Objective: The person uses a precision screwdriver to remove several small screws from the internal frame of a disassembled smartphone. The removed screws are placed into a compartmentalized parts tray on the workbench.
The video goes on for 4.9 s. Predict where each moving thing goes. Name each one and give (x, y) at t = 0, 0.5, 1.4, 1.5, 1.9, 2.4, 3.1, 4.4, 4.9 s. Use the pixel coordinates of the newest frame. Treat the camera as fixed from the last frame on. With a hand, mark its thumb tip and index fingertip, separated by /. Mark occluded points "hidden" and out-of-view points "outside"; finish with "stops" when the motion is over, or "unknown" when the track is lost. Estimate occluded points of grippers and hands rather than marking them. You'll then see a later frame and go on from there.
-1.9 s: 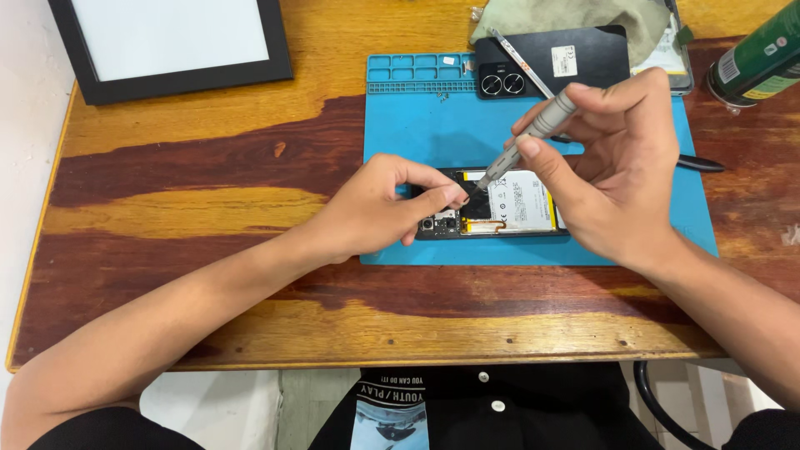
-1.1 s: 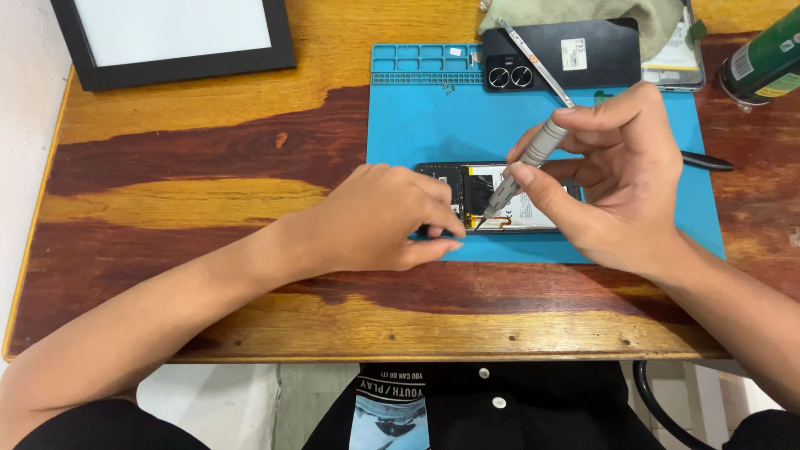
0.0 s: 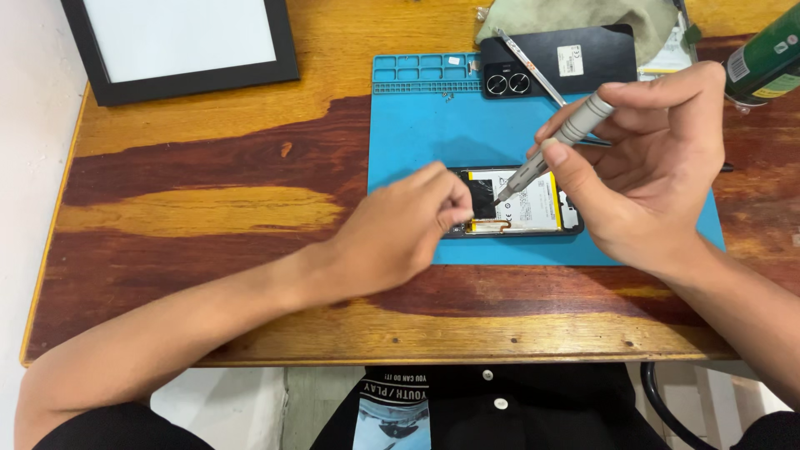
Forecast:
silver precision screwdriver: (552, 146) (555, 130) (556, 131) (556, 132) (557, 129) (579, 135) (577, 135) (518, 170) (509, 177)
tiny phone screw: hidden hidden (470, 191) hidden hidden hidden hidden (471, 220) (468, 222)
left hand: (461, 211)/(456, 210) (424, 143)/(417, 139) (430, 136)/(434, 129) (416, 112)/(422, 104) (428, 154)/(431, 146) (458, 160)/(460, 176) (468, 176)/(472, 203) (460, 222)/(470, 224) (445, 234)/(468, 224)
right hand: (552, 144)/(616, 99) (555, 126)/(618, 90) (554, 129)/(617, 94) (554, 129)/(617, 94) (556, 127)/(620, 91) (581, 133)/(673, 94) (574, 133)/(670, 95) (521, 181)/(566, 145) (509, 192)/(544, 153)

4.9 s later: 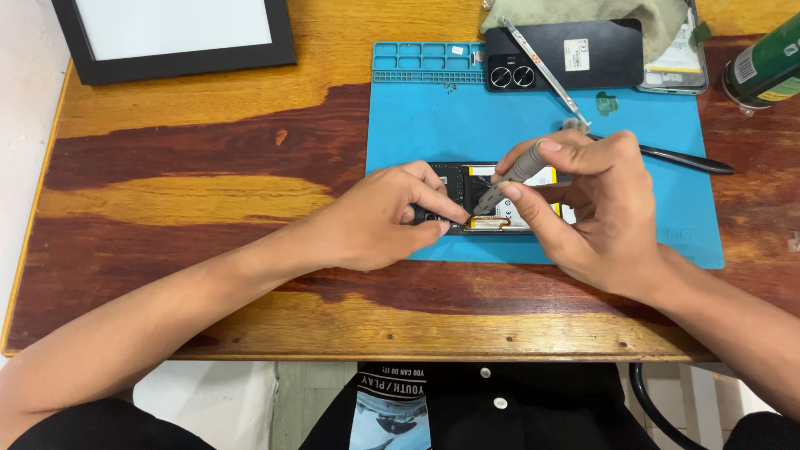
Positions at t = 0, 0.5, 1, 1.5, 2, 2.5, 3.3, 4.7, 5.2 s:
silver precision screwdriver: (512, 176) (513, 178) (517, 174) (517, 171) (519, 168) (516, 172) (548, 150) (515, 167) (503, 159)
left hand: (444, 231)/(468, 222) (448, 229)/(468, 216) (458, 249)/(456, 236) (457, 255)/(443, 233) (459, 257)/(448, 238) (457, 255)/(432, 243) (464, 242)/(452, 244) (436, 202)/(434, 194) (441, 204)/(433, 194)
right hand: (512, 191)/(550, 153) (513, 191)/(552, 151) (514, 187)/(558, 149) (514, 181)/(560, 145) (518, 176)/(562, 140) (515, 180)/(560, 144) (547, 153)/(612, 117) (514, 169)/(556, 127) (508, 149)/(529, 113)

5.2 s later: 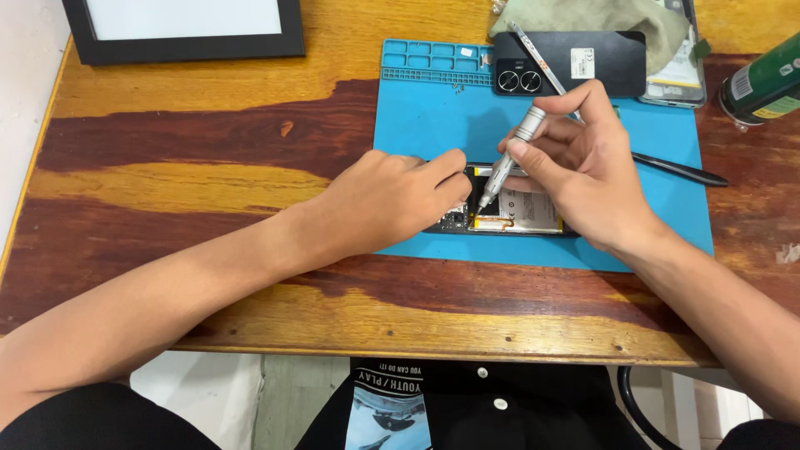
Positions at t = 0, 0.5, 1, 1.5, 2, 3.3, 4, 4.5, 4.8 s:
silver precision screwdriver: (511, 157) (530, 144) (547, 137) (532, 158) (537, 152) (566, 146) (593, 148) (595, 149) (588, 152)
left hand: (449, 200)/(441, 190) (464, 213)/(458, 206) (466, 230)/(461, 220) (461, 213)/(458, 211) (463, 201)/(456, 202) (473, 169)/(485, 179) (473, 173)/(489, 189) (473, 174)/(492, 184) (479, 183)/(488, 196)
right hand: (517, 148)/(540, 112) (538, 133)/(574, 96) (553, 123)/(598, 89) (533, 157)/(580, 117) (540, 152)/(592, 111) (570, 144)/(640, 119) (589, 145)/(637, 115) (592, 147)/(694, 120) (589, 149)/(686, 134)

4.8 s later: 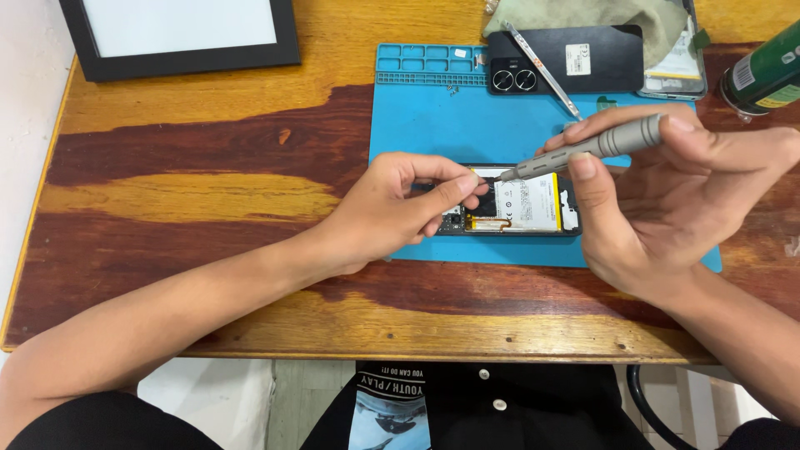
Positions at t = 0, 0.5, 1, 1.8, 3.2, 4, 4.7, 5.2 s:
silver precision screwdriver: (578, 151) (541, 156) (517, 174) (509, 187) (496, 193) (500, 199) (506, 191) (502, 188)
tiny phone screw: (482, 181) (478, 204) (470, 218) (467, 221) hidden hidden hidden hidden
left hand: (473, 184)/(484, 196) (436, 222)/(476, 209) (435, 238)/(471, 225) (431, 243)/(469, 228) (407, 137)/(435, 120) (423, 126)/(445, 103) (457, 103)/(455, 97) (449, 94)/(440, 92)
right hand: (579, 148)/(673, 132) (534, 164)/(598, 128) (513, 189)/(557, 145) (512, 202)/(549, 152) (527, 207)/(514, 179) (525, 231)/(511, 184) (508, 225)/(527, 176) (503, 231)/(515, 164)

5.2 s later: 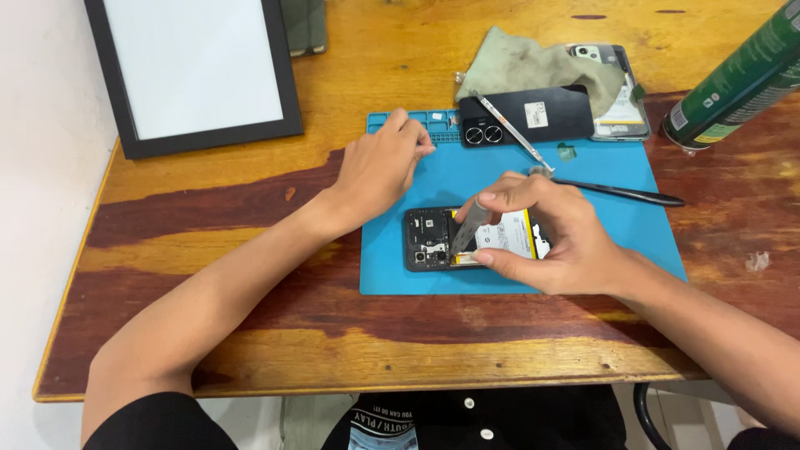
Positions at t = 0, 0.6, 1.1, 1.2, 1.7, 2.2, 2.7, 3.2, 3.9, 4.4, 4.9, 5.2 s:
silver precision screwdriver: (471, 224) (464, 220) (463, 220) (459, 221) (534, 195) (510, 197) (508, 197) (507, 197) (499, 183) (494, 189) (463, 222) (459, 228)
left hand: (428, 146)/(420, 145) (412, 158)/(414, 148) (422, 163)/(417, 159) (411, 167)/(409, 170) (428, 229)/(436, 236) (439, 238)/(447, 246) (439, 235)/(449, 243) (440, 234)/(447, 243) (440, 240)/(444, 244) (426, 212)/(445, 238) (415, 223)/(430, 259) (415, 225)/(432, 261)
right hand: (478, 261)/(478, 203) (476, 257)/(484, 202) (473, 254)/(481, 199) (469, 252)/(470, 197) (515, 210)/(568, 164) (502, 212)/(566, 169) (498, 210)/(559, 169) (496, 213)/(555, 171) (493, 205)/(538, 156) (490, 213)/(532, 161) (466, 244)/(484, 190) (463, 247)/(456, 198)

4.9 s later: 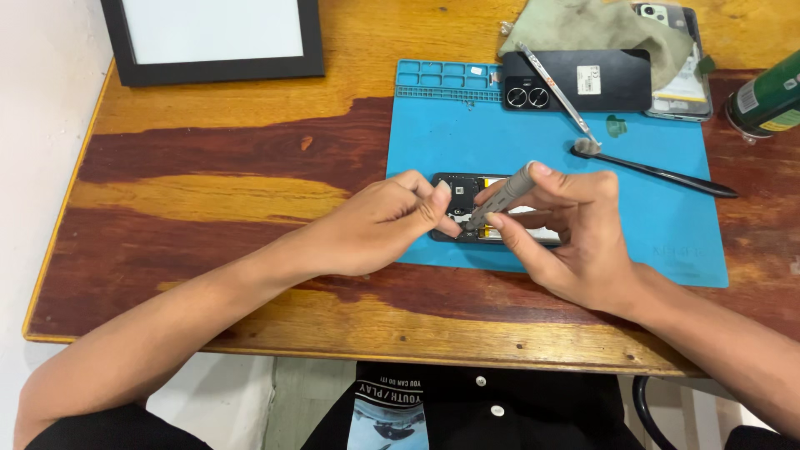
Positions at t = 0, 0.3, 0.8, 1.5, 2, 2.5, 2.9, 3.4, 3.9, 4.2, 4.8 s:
silver precision screwdriver: (502, 198) (497, 204) (482, 217) (485, 229) (483, 238) (483, 237) (488, 232) (564, 164) (566, 180) stops
tiny phone screw: hidden hidden hidden hidden hidden hidden hidden (448, 186) (459, 211) stops
left hand: (448, 194)/(454, 234) (448, 196)/(455, 236) (424, 156)/(443, 191) (442, 141)/(442, 139) (448, 106)/(464, 98) (446, 111)/(457, 108) (460, 106)/(456, 103) (443, 182)/(438, 179) (459, 209)/(451, 207) stops
right hand: (501, 222)/(536, 164) (496, 225)/(500, 170) (491, 250)/(500, 205) (491, 272)/(504, 227) (488, 286)/(499, 240) (490, 287)/(496, 240) (493, 283)/(503, 233) (556, 174)/(631, 141) (560, 186)/(655, 158) (556, 189)/(647, 161) (556, 188)/(646, 162)

